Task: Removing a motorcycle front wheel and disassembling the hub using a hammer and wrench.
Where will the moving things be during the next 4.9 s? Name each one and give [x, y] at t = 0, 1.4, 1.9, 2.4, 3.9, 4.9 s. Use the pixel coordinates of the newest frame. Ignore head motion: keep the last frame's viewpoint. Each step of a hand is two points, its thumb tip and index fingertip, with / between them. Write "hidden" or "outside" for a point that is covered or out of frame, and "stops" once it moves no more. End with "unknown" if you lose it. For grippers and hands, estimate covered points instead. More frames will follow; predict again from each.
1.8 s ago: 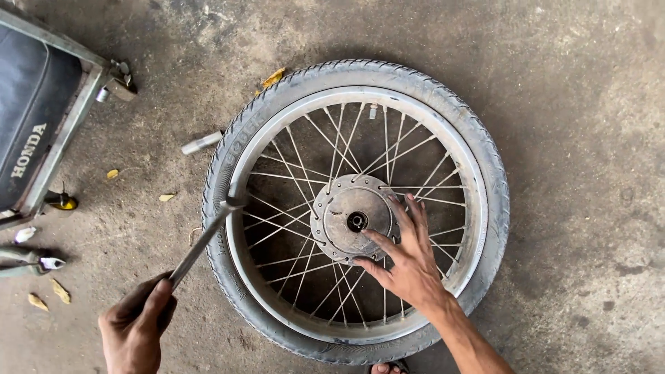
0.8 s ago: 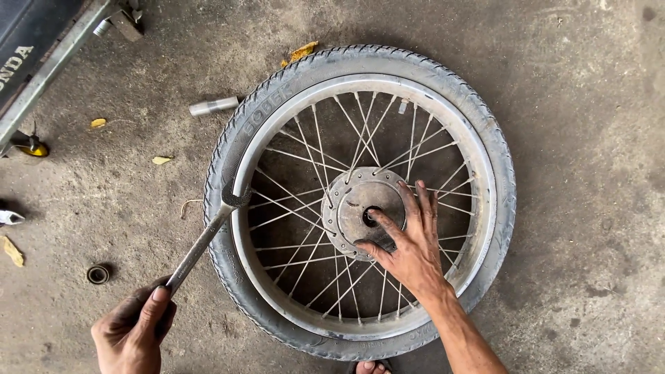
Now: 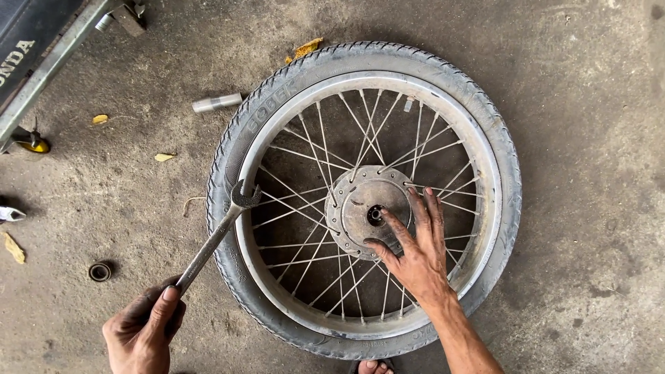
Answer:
large steel combination wrench: [197, 264] [203, 263] [185, 258] [190, 261] [337, 236] [344, 248]
left hand: [173, 293]/[172, 280] [179, 290]/[180, 278] [166, 285]/[168, 274] [173, 284]/[176, 271] [342, 270]/[344, 260] [376, 235]/[370, 223]
right hand: [364, 245]/[381, 206] [430, 213]/[447, 202] [365, 237]/[375, 206] [363, 240]/[380, 200] [364, 243]/[385, 211] [364, 243]/[378, 210]

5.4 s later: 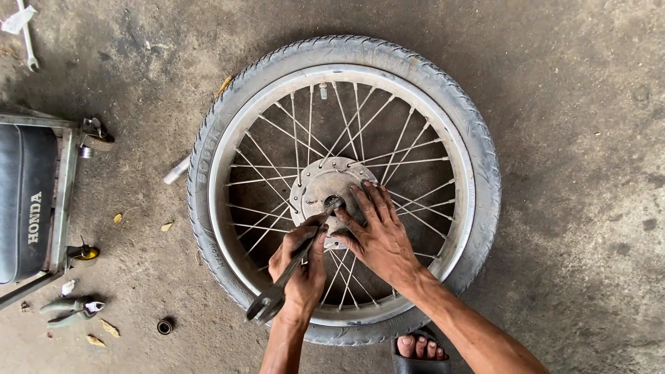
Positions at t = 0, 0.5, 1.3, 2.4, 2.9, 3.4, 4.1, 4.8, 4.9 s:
large steel combination wrench: [293, 264] [296, 261] [299, 296] [295, 301] [293, 294] [294, 278] [306, 265] [277, 278] [252, 293]
left hand: [323, 237]/[315, 230] [324, 234]/[317, 229] [324, 253]/[318, 258] [317, 259]/[313, 259] [318, 257]/[311, 254] [324, 242]/[318, 242] [333, 228]/[325, 233] [308, 246]/[302, 244] [280, 262]/[274, 262]

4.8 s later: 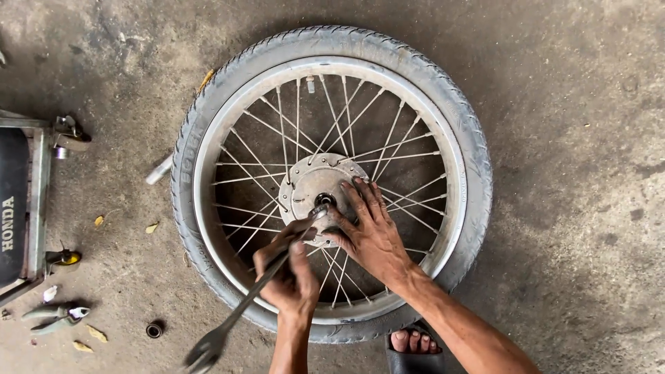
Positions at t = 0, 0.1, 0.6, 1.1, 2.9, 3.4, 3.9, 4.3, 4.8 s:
large steel combination wrench: [264, 280] [238, 297] [220, 330] [213, 343] [217, 302] [212, 307] [214, 317] stops
left hand: [296, 245]/[290, 244] [267, 263]/[261, 262] [251, 293]/[252, 293] [245, 306]/[246, 304] [237, 309]/[242, 294] [219, 303]/[219, 298] [135, 359]/[139, 352] [257, 280]/[256, 273] [260, 269]/[222, 273]

